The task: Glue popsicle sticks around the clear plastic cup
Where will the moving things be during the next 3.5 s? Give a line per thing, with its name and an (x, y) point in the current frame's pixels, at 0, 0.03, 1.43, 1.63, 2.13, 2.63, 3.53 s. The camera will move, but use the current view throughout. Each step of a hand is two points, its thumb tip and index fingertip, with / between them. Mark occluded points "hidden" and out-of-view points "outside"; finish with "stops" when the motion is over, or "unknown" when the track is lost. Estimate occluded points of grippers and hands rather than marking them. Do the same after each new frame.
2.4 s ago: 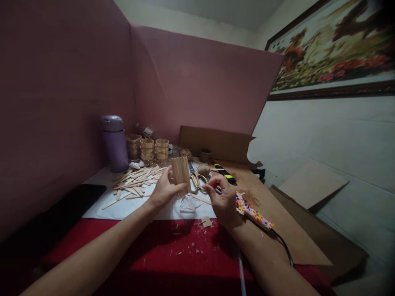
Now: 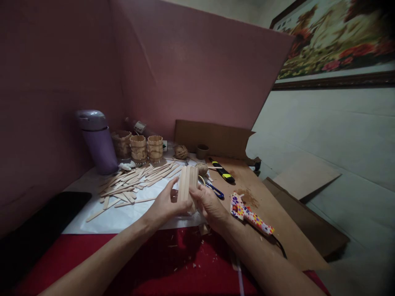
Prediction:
clear plastic cup with popsicle sticks glued on: (188, 189) (188, 189) (186, 204) (187, 204) (187, 204) (187, 195) (185, 193)
left hand: (194, 202)/(181, 177) (194, 202)/(181, 177) (176, 179)/(172, 186) (176, 179)/(172, 185) (178, 180)/(175, 188) (174, 174)/(171, 172) (188, 193)/(185, 174)
right hand: (191, 185)/(181, 183) (191, 185)/(181, 183) (188, 207)/(173, 201) (188, 206)/(173, 201) (188, 205)/(172, 200) (187, 200)/(178, 183) (183, 205)/(186, 169)

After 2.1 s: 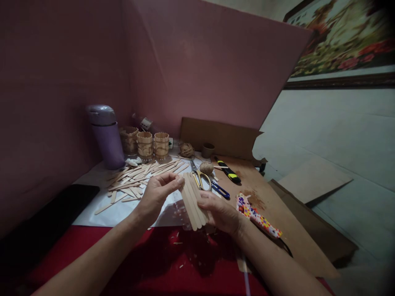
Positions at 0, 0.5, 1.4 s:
clear plastic cup with popsicle sticks glued on: (194, 201) (194, 193) (192, 190)
left hand: (186, 177)/(182, 186) (181, 171)/(178, 169) (196, 191)/(192, 172)
right hand: (196, 203)/(179, 197) (194, 198)/(184, 180) (191, 202)/(193, 167)

